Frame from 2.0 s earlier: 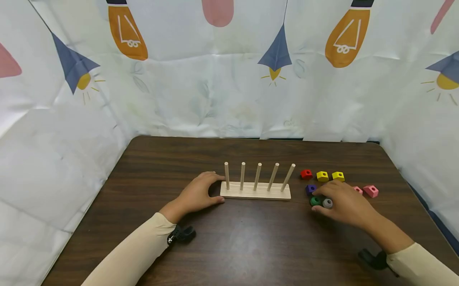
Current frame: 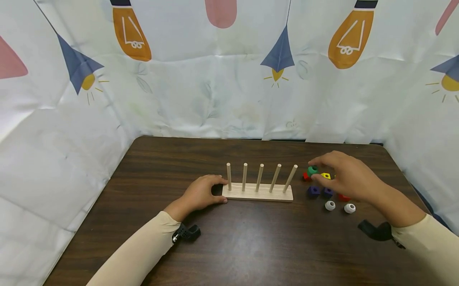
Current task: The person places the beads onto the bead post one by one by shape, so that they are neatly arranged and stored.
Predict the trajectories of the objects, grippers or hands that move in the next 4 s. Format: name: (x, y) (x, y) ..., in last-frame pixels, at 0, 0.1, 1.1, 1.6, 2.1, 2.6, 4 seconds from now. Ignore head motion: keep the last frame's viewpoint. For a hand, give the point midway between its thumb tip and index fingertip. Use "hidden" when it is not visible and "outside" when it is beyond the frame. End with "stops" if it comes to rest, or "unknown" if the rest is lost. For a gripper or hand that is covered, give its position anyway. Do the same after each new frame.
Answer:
green round bead: (313, 171) (312, 169) (297, 160) (286, 159) (274, 159) (262, 161) (238, 161)
right hand: (307, 174) (307, 173) (291, 164) (280, 162) (267, 162) (256, 164) (229, 164)

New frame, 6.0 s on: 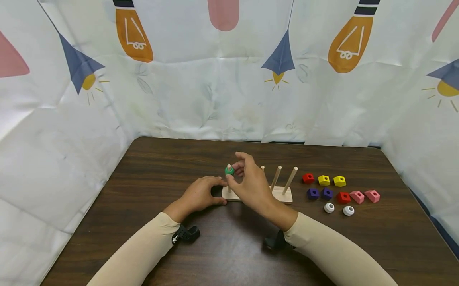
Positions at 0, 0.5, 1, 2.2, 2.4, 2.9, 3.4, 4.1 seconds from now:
green round bead: (229, 171) (229, 178) (229, 186) stops
right hand: (225, 166) (228, 169) (227, 177) (230, 186) (236, 192) (257, 205) (285, 203) (320, 203)

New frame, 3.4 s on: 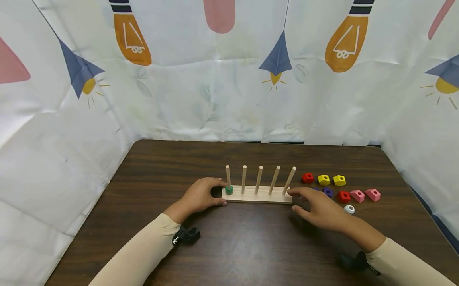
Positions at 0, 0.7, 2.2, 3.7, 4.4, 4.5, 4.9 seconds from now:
white round bead: (329, 207) (329, 207) (321, 188) (306, 165) (295, 163) (294, 163) (287, 162)
right hand: (284, 203) (320, 203) (317, 193) (302, 169) (292, 166) (290, 166) (284, 166)

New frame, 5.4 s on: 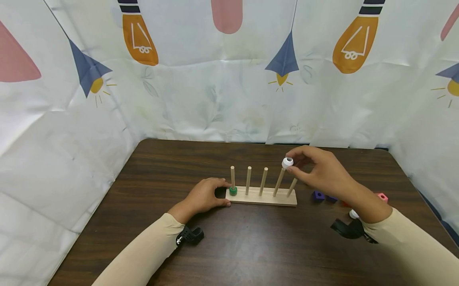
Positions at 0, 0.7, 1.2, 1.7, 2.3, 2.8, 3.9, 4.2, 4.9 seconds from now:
white round bead: (288, 163) (274, 163) (262, 163) (253, 163) (242, 164) (236, 163) (233, 169) (233, 171) (233, 183)
right hand: (283, 166) (267, 166) (255, 166) (246, 165) (235, 166) (228, 166) (228, 166) (227, 169) (227, 182)

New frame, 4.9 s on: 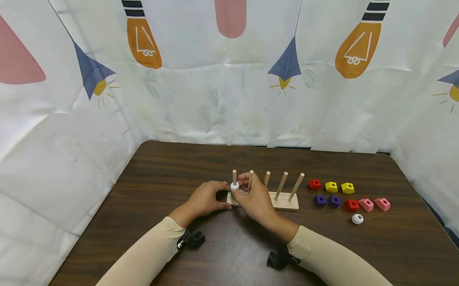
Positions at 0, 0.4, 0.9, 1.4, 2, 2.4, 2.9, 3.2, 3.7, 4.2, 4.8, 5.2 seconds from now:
white round bead: (357, 218) (357, 218) (357, 218) (357, 218) (357, 218) (357, 218) (357, 218) (358, 219) (357, 218) (349, 219) (330, 203) (322, 191)
right hand: (229, 185) (230, 186) (232, 188) (241, 199) (272, 212) (299, 212) (344, 214) (355, 222) (356, 224) (344, 225) (327, 207) (318, 195)

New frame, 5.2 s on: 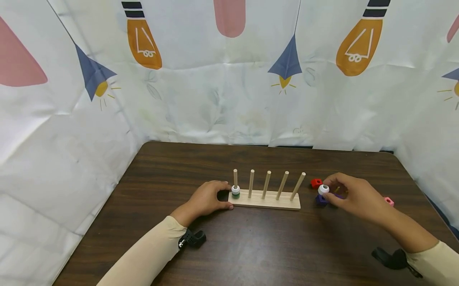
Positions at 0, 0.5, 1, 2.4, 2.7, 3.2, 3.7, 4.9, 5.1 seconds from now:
white round bead: (323, 190) (320, 172) (309, 168) (281, 168) (276, 168) (267, 168) (256, 168) (237, 166) (235, 167)
right hand: (320, 194) (316, 177) (305, 173) (276, 171) (270, 171) (260, 172) (250, 171) (230, 169) (228, 170)

